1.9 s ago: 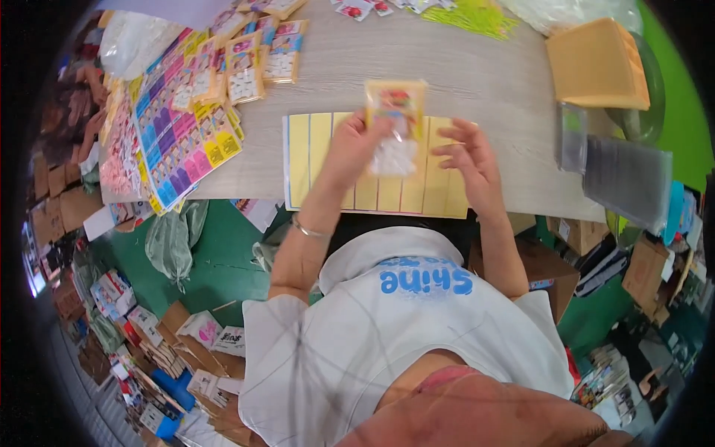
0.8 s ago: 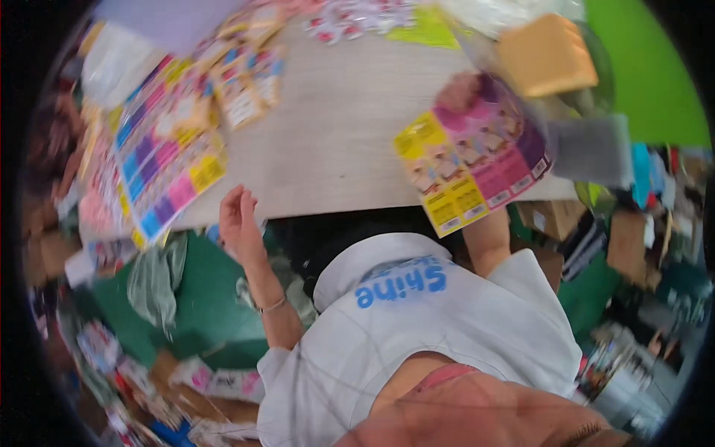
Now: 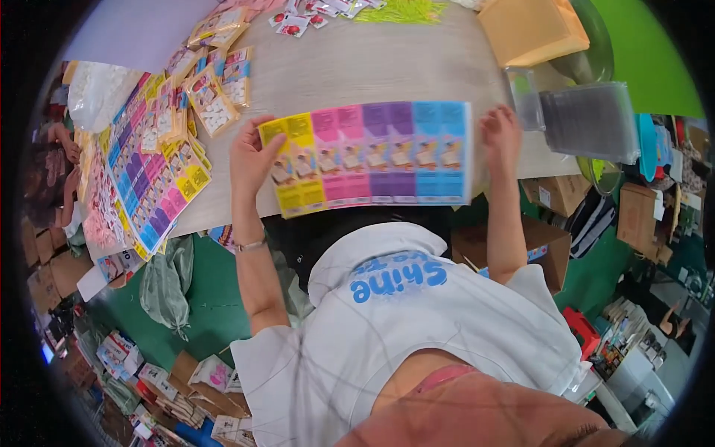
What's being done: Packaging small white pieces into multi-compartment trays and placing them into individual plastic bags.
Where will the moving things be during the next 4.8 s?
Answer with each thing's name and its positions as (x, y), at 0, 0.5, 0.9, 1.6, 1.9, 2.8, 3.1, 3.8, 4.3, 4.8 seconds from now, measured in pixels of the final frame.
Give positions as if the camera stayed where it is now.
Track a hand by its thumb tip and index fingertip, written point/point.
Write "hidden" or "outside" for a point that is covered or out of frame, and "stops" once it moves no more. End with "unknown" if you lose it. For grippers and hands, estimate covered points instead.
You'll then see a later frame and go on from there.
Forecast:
colorful label sheet: (366, 156) (358, 164) (368, 150) (382, 166) (388, 166) (329, 207) (321, 214) (328, 217) (346, 203) (348, 210)
left hand: (290, 137)/(283, 120) (288, 145)/(257, 144) (266, 154)/(261, 149) (293, 167)/(287, 148) (307, 171)/(303, 147) (291, 189)/(302, 148) (282, 203)/(294, 161) (268, 226)/(282, 181) (261, 233)/(276, 187) (252, 250)/(270, 202)
right hand: (500, 112)/(492, 104) (425, 139)/(444, 130) (460, 123)/(458, 120) (478, 117)/(477, 106) (489, 119)/(487, 109) (410, 151)/(405, 131) (393, 168)/(387, 138) (364, 182)/(356, 165) (375, 162)/(367, 141) (345, 193)/(336, 178)

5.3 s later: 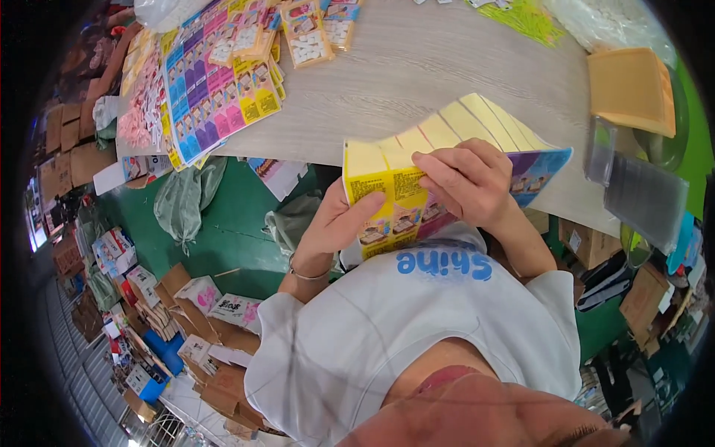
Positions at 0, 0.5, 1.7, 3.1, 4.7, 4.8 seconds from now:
colorful label sheet: (452, 173) (448, 160) (437, 160) (444, 189) (459, 150) (459, 150)
left hand: (376, 199)/(390, 165) (392, 189)/(392, 169) (382, 191)/(372, 188) (308, 148)/(309, 142) (462, 139)/(457, 97) (460, 140)/(455, 97)
right hand: (427, 178)/(421, 158) (410, 184)/(412, 169) (403, 187)/(399, 174) (544, 168)/(550, 169) (661, 99)/(660, 106) (666, 96)/(666, 106)

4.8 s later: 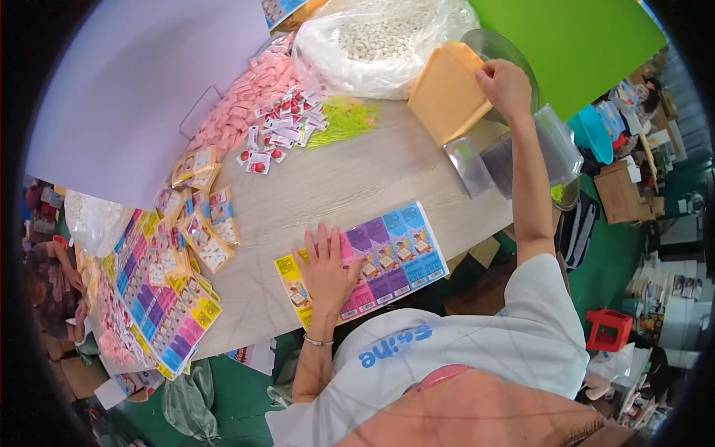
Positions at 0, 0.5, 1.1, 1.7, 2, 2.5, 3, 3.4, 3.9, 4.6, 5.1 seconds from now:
yellow compartment tray: hidden (283, 201) (264, 214) stops
yellow compartment tray: hidden hidden (432, 70) (301, 199) (292, 198) stops
yellow compartment tray: hidden hidden hidden hidden hidden (336, 167) (325, 185) stops
left hand: (358, 258)/(334, 231) (280, 204)/(270, 200) (293, 217)/(269, 193) (303, 209)/(286, 182) (295, 210)/(283, 183) (293, 207)/(290, 181) (341, 198)/(330, 173) (336, 197)/(330, 174) (337, 200)/(327, 174) (387, 199)/(364, 164) (380, 199)/(361, 171)
right hand: (475, 71)/(482, 77) (444, 105)/(452, 103) (427, 106)/(435, 105) (432, 105)/(437, 90) (468, 79)/(473, 77) (350, 182)/(356, 179) (469, 69)/(478, 63) (470, 65)/(480, 64) (365, 170)/(370, 170) (475, 71)/(482, 70) (393, 165)/(398, 167)

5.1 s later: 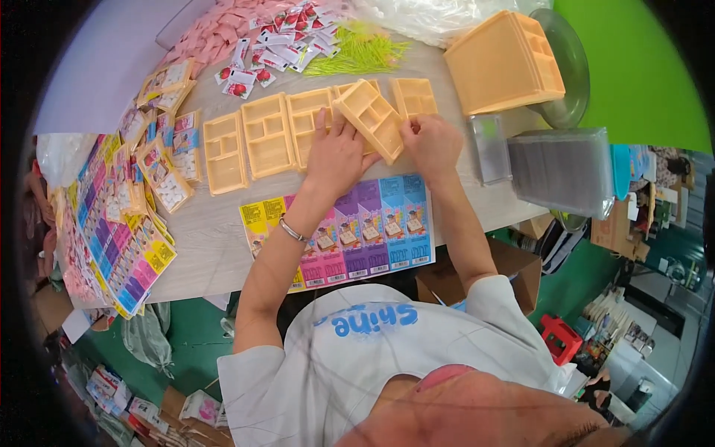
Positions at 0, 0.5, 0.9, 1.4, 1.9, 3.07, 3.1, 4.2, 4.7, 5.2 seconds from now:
yellow compartment tray: (370, 118) (356, 129) (354, 115) (353, 118) (359, 116) stops
yellow compartment tray: (417, 110) (420, 115) (420, 115) (420, 115) (420, 100) (428, 124) (427, 124) (409, 127) (396, 142) (414, 113)
left hand: (378, 155)/(364, 116) (391, 131)/(362, 115) (399, 95)/(361, 79) (386, 93)/(368, 76) (382, 124)/(380, 102) (403, 142)/(405, 141) (404, 143)/(405, 142) (404, 143)/(404, 144) (402, 156)/(403, 154) (372, 119)/(368, 90)
right hand: (406, 120)/(411, 124) (552, 66)/(557, 68) (536, 60)/(542, 65) (532, 68)/(537, 63) (411, 124)/(416, 127) (400, 158)/(408, 156) (399, 159)/(407, 157) (398, 157)/(397, 155) (410, 164)/(399, 165) (403, 124)/(409, 130)

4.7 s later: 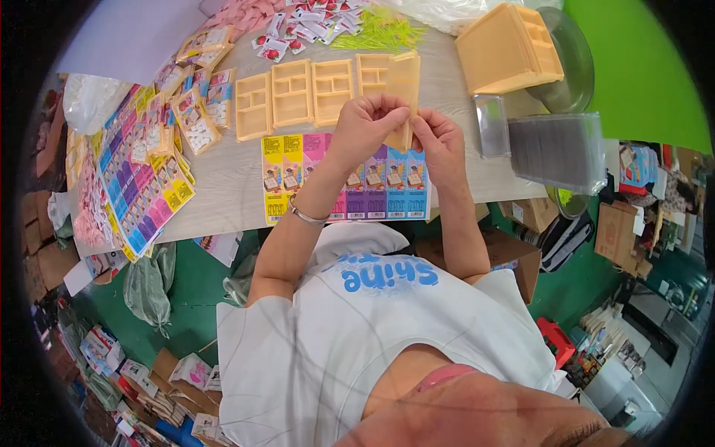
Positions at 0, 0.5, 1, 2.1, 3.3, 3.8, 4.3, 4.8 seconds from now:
yellow compartment tray: (402, 98) (425, 87) stops
handful of small white pieces: hidden hidden hidden (455, 11) (420, 107) (422, 103) (434, 104) (432, 103)
left hand: (406, 110)/(408, 110) (386, 86)/(386, 62) (408, 107)/(411, 74) (412, 119)/(410, 87) (414, 126)/(409, 90) (399, 119)/(396, 110) (422, 125)/(427, 96) (414, 120)/(420, 93)
right hand: (412, 118)/(404, 118) (414, 94)/(419, 100) (440, 40)/(448, 36) outside (457, 84)/(450, 87) (430, 108)/(428, 93) (448, 103)/(443, 93) (447, 114)/(443, 102)

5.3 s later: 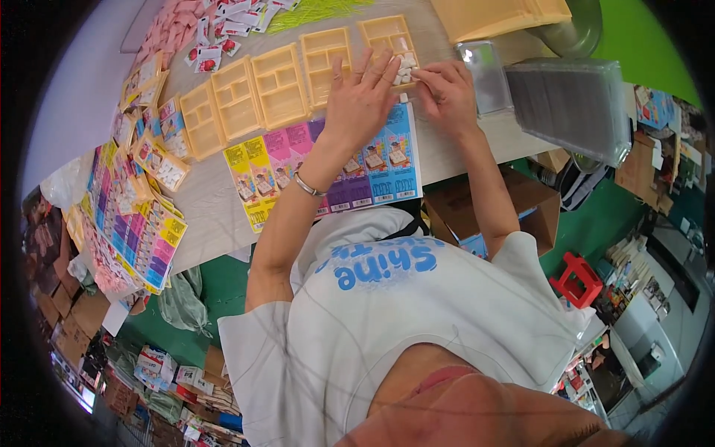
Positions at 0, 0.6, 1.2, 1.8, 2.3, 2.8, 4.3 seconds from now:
yellow compartment tray: (327, 67) (327, 67) (333, 57) (340, 60) stops
handful of small white pieces: hidden hidden hidden hidden outside outside (346, 64)
left hand: (394, 96)/(398, 61) (363, 95)/(356, 80) (367, 82)/(361, 79) (357, 62)/(330, 22) outside outside (358, 101)/(328, 43)
right hand: (421, 83)/(414, 75) (408, 103)/(411, 97) (414, 87)/(414, 84) outside outside outside (338, 54)/(332, 63)

